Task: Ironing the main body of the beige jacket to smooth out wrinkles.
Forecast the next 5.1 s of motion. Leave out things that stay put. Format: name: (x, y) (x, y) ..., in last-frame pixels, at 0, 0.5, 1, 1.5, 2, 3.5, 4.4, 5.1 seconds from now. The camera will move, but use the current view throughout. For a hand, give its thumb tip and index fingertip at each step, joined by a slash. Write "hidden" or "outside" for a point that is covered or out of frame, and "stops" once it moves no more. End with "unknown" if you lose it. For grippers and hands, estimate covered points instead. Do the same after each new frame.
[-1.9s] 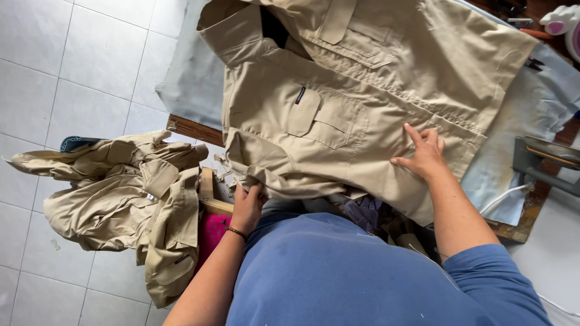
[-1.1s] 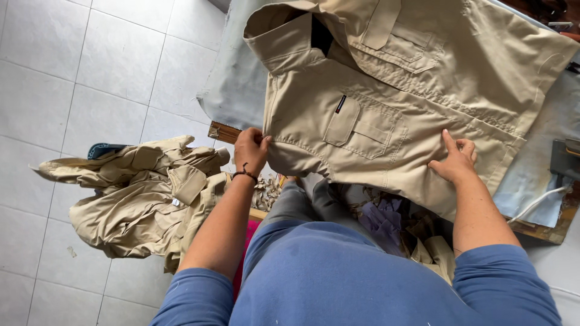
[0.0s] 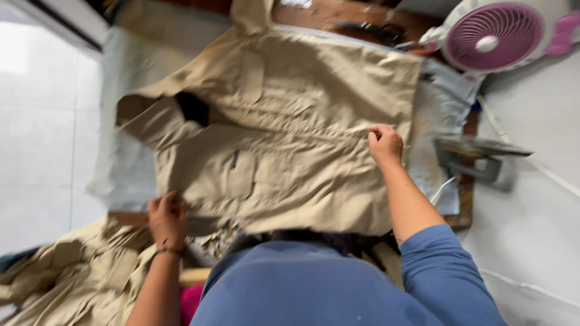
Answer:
beige jacket: (276, 132) (292, 131) (290, 134) (257, 140) (235, 145) (235, 147) (247, 146) (245, 146)
small black and red thread snips: (429, 78) (367, 94) (290, 113) (192, 138) (184, 124) (177, 149) (184, 148) (169, 158)
left hand: (183, 206)/(176, 194) (194, 213)/(180, 199) (172, 180)/(171, 177) (179, 152)/(151, 156) (157, 150)/(153, 155) (148, 150)/(148, 153) (161, 164)/(159, 169) (153, 164)/(158, 168)
right hand: (372, 136)/(370, 132) (417, 80)/(413, 70) (397, 84)/(394, 77) (191, 155)/(185, 131) (167, 130)/(171, 120) (168, 154)/(168, 150) (173, 156)/(170, 148) (160, 163)/(164, 158)

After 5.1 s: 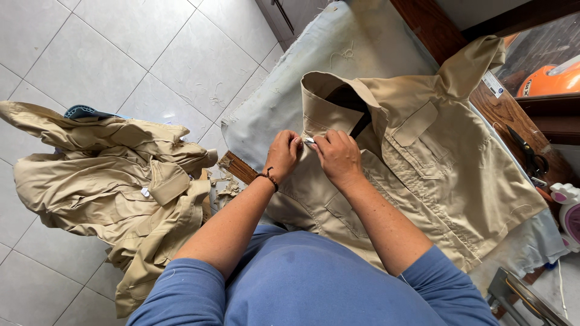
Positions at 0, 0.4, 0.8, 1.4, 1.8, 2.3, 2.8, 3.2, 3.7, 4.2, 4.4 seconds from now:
beige jacket: (397, 190) (397, 189) (397, 188) (397, 190) (393, 192) (391, 194) (394, 198) stops
small black and red thread snips: (312, 142) (307, 141) (328, 131) (337, 142) (332, 142) (331, 146) (296, 186) (280, 188) (305, 179) (314, 170) (315, 169)
left hand: (301, 141)/(300, 146) (301, 142)/(297, 146) (243, 131)/(250, 136) (285, 186)/(280, 178) (271, 188)/(271, 184) (284, 199)/(278, 186) (275, 190)/(273, 192) (275, 188)/(273, 190) (277, 196)/(268, 186) (291, 175)/(287, 180) (265, 168)/(269, 173)
right hand: (314, 149)/(318, 146) (310, 147)/(317, 149) (324, 141)/(329, 133) (332, 148)/(330, 138) (331, 150)/(328, 141) (329, 153)/(326, 144) (296, 196)/(294, 184) (284, 196)/(288, 189) (295, 185)/(297, 178) (307, 178)/(304, 175) (309, 179)/(306, 176)

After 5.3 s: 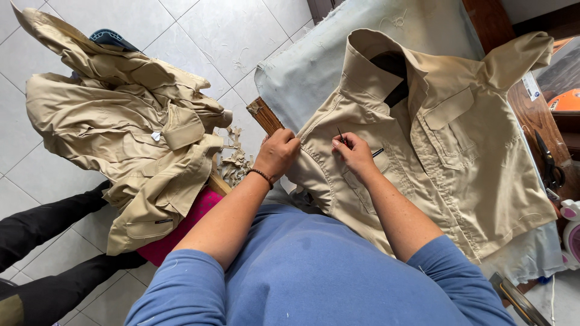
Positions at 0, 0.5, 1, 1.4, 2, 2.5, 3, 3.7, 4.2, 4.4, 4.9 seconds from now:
small black and red thread snips: (344, 140) (345, 141) (348, 140) (353, 147) (329, 172) (346, 174) (345, 210) (381, 189) (373, 186) (376, 186) (359, 180)
left hand: (300, 147)/(297, 150) (291, 133)/(291, 138) (328, 181)/(328, 175) (322, 169)/(319, 170) (318, 176)/(316, 165) (316, 175)/(316, 167) (341, 188)/(337, 187) (345, 185)/(349, 185) (355, 183)/(350, 184) (354, 182)/(347, 179) (356, 179)/(349, 176)
right hand: (334, 146)/(334, 144) (336, 147)/(336, 144) (338, 147)/(338, 144) (342, 156)/(342, 151) (330, 179)/(328, 174) (335, 190)/(336, 190) (336, 218)/(334, 219) (373, 189)/(371, 190) (365, 189)/(367, 181) (365, 188)/(369, 180) (356, 190)/(363, 184)

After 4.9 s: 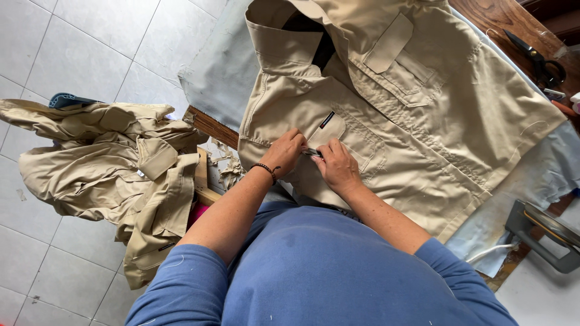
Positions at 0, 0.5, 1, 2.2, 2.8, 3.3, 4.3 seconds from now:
small black and red thread snips: (314, 153) (316, 177) (381, 132) (362, 103) (357, 114) (368, 115) (357, 142)
left hand: (308, 153)/(301, 153) (291, 162)/(281, 163) (307, 172)/(324, 148) (329, 131)/(328, 126) (340, 103)/(343, 104) (340, 121)/(344, 111) (304, 127)/(298, 126)
right hand: (314, 165)/(319, 156) (307, 191)/(311, 179) (369, 136)/(366, 133) (346, 107)/(346, 109) (350, 117)/(355, 107) (356, 117)/(362, 113) (339, 151)/(349, 145)

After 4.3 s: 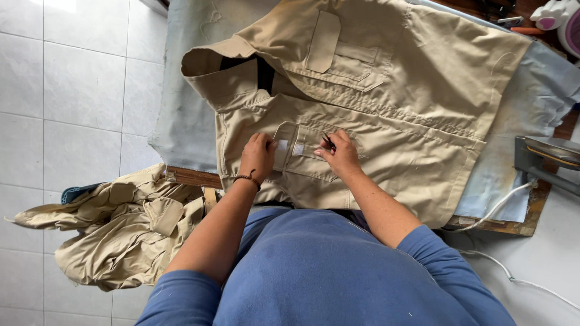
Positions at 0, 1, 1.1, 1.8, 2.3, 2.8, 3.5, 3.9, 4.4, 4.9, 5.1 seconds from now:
beige jacket: (343, 109) (341, 108) (342, 107) (345, 109) (344, 109) (350, 111) (350, 111) (352, 110) (354, 111) stops
small black and red thread snips: (330, 143) (302, 161) (298, 157) (283, 186) (327, 174) (370, 163) (382, 176) (389, 164) (371, 161) (374, 188) (348, 183)
left hand: (275, 149)/(270, 149) (275, 148)/(271, 145) (276, 149)/(273, 147) (275, 148)/(274, 147) (274, 148)/(273, 148) (291, 177)/(305, 158) (303, 180)/(311, 163) (372, 160)/(374, 160) (369, 155)/(366, 153) (344, 171)/(342, 169) (332, 189)/(344, 170)
right hand: (317, 157)/(323, 149) (292, 177)/(296, 176) (284, 174)/(287, 169) (278, 197)/(277, 192) (287, 192)/(281, 185) (361, 162)/(368, 158) (370, 170)/(368, 172) (375, 161)/(375, 164) (364, 164)/(369, 161) (362, 190)/(372, 183) (343, 188)/(344, 179)

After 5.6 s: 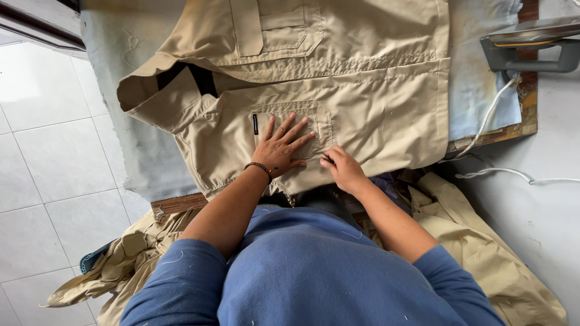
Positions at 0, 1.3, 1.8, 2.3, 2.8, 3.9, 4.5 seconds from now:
beige jacket: (302, 80) (305, 77) (302, 79) (310, 69) (305, 75) (296, 90) (296, 94)
small black and red thread snips: (327, 158) (453, 169) (461, 156) (426, 43) (399, 10) outside hidden
left hand: (306, 170)/(314, 137) (206, 186)/(198, 192) (203, 191)/(196, 197) (198, 102)/(199, 91) (156, 72)/(170, 79) outside/(202, 3) (210, 4)/(214, 12)
right hand: (321, 168)/(327, 169) (437, 163)/(451, 166) (444, 159)/(459, 159) (421, 46)/(415, 41) (389, 2)/outside outside outside

